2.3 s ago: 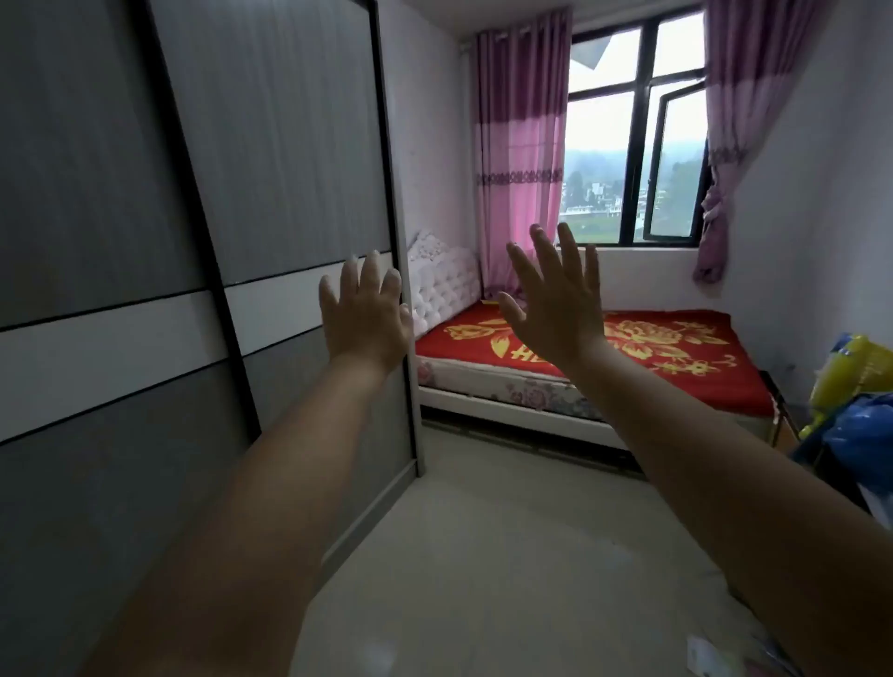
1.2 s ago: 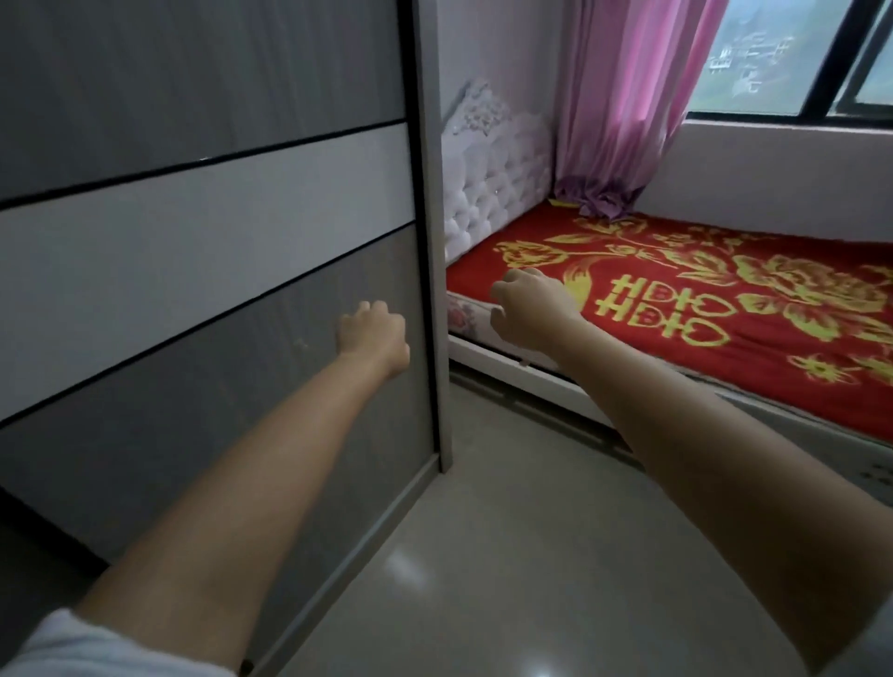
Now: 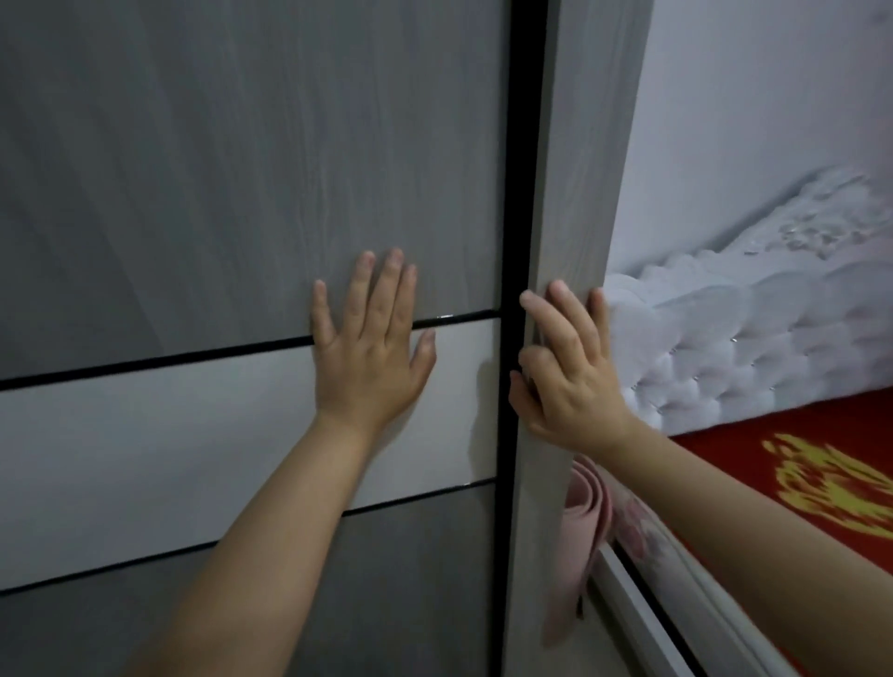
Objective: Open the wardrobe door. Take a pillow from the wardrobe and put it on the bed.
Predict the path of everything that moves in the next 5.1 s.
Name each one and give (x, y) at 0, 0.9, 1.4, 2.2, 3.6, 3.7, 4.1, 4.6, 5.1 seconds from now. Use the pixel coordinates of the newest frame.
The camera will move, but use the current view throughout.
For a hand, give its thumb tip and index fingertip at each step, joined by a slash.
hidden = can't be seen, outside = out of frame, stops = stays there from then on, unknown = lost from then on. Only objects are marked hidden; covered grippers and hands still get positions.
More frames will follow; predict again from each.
gray sliding wardrobe door with white stripe: (209, 440) outside outside outside outside outside outside hidden hidden
colorful feather-print pillow: hidden (408, 564) (408, 564) (408, 564) (408, 564) (408, 564) (408, 564) (408, 564) (376, 534)
left hand: (420, 319)/(395, 259) (5, 386)/outside outside outside outside outside outside (284, 559)/(277, 571) (348, 530)/(339, 553)
right hand: (520, 363)/(526, 357) (141, 390)/(138, 330) outside outside outside outside outside (365, 571)/(388, 561) (382, 588)/(395, 596)

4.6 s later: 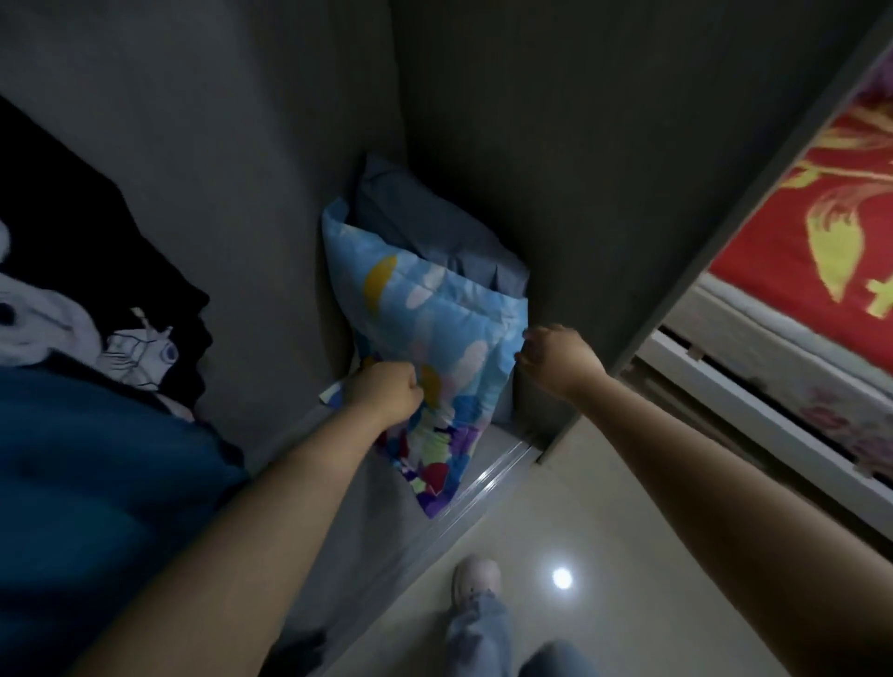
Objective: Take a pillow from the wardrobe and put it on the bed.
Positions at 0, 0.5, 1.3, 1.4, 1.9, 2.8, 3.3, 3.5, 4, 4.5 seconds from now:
colorful feather-print pillow: (426, 356) (406, 346) (398, 407) (389, 433) (458, 559) outside outside outside (871, 107) (792, 256)
left hand: (412, 382)/(411, 397) (431, 337)/(424, 364) (395, 341)/(360, 350) (397, 367)/(377, 388) (519, 524)/(483, 534) outside outside outside outside (856, 145)/(839, 156)
right hand: (514, 351)/(522, 336) (498, 369)/(506, 372) (521, 357)/(523, 381) (526, 372)/(531, 381) (655, 529)/(686, 563) outside outside outside outside outside

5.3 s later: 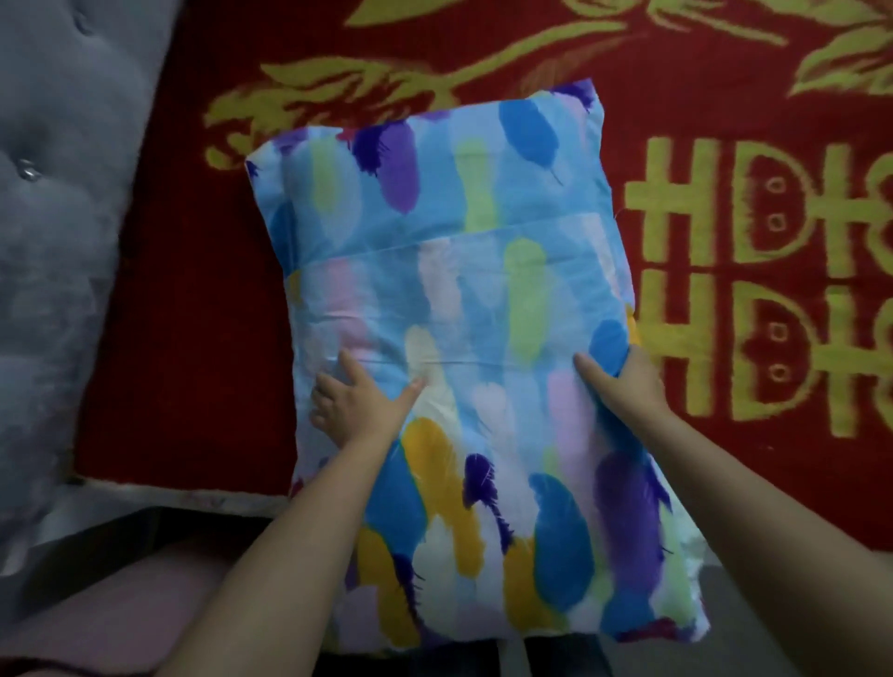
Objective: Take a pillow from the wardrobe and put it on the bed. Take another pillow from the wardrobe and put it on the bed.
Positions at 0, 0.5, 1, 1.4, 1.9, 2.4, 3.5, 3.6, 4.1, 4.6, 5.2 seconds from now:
colorful feather-print pillow: (467, 384) (458, 390) (785, 173) outside (539, 212) (536, 227) (222, 246) (234, 260) (276, 267) stops
left hand: (420, 383)/(335, 357) (341, 364)/(319, 370) (465, 82)/(482, 42) outside (471, 270)/(424, 261) (467, 275)/(459, 306) (52, 242)/(57, 269) (119, 324)/(125, 329) (106, 460)/(96, 461) outside unknown
right hand: (573, 360)/(601, 366) (555, 345)/(585, 341) outside outside (624, 241)/(662, 216) (661, 199)/(715, 203) (369, 279)/(377, 295) (374, 343)/(384, 335) (233, 373)/(228, 361) outside outside

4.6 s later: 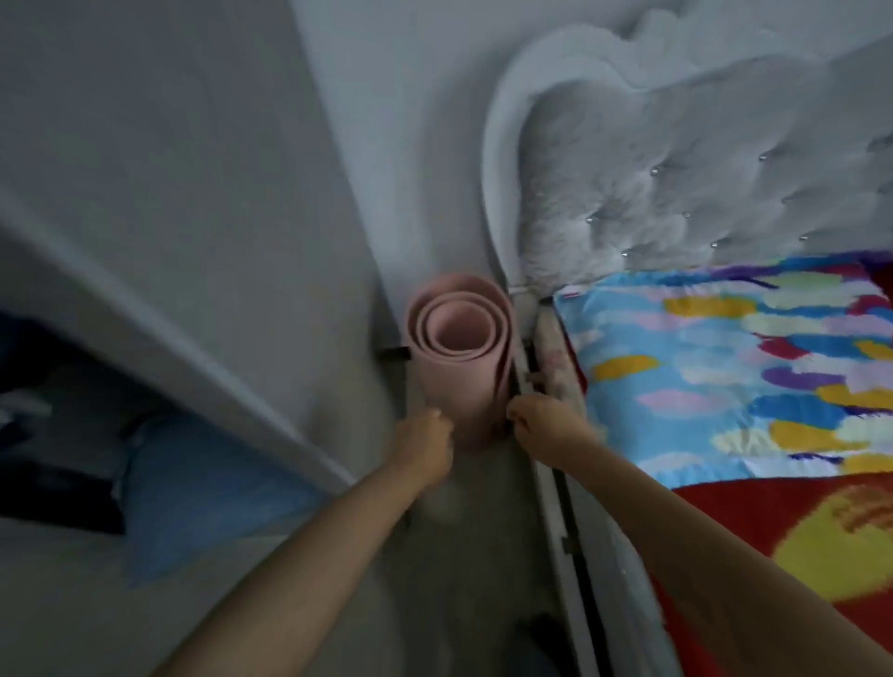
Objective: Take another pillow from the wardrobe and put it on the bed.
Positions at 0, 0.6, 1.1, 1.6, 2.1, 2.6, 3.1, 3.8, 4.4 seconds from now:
plain gray-blue pillow: (209, 489) (209, 489) (209, 489) (209, 489) (207, 473) (85, 527) outside outside outside
left hand: (444, 434)/(438, 433) outside outside (115, 600)/(97, 597) (106, 593)/(112, 592) outside outside outside unknown
right hand: (514, 417)/(513, 415) (124, 619)/(132, 616) (79, 533)/(95, 524) (183, 556)/(185, 522) (209, 536)/(212, 527) (99, 523)/(121, 514) outside outside unknown

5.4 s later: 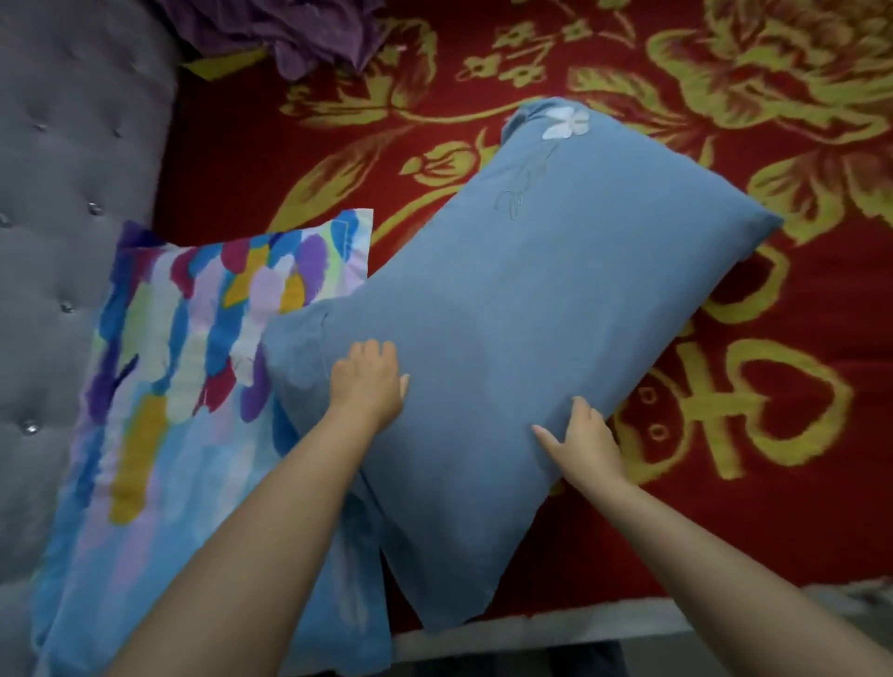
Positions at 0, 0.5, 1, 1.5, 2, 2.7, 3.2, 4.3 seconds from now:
plain gray-blue pillow: (516, 335) (526, 360) (418, 357) (232, 106) (229, 128) (229, 128) (202, 154) (184, 169)
left hand: (406, 371)/(382, 355) (419, 338)/(385, 281) (249, 277)/(247, 273) outside (160, 283)/(164, 270) (228, 310)/(194, 299) (219, 305)/(196, 300) (263, 468)/(243, 444)
right hand: (533, 427)/(572, 416) (499, 418)/(565, 405) (455, 355)/(459, 342) outside (281, 241)/(289, 247) (276, 264)/(275, 230) (252, 202)/(250, 194) (319, 431)/(303, 390)

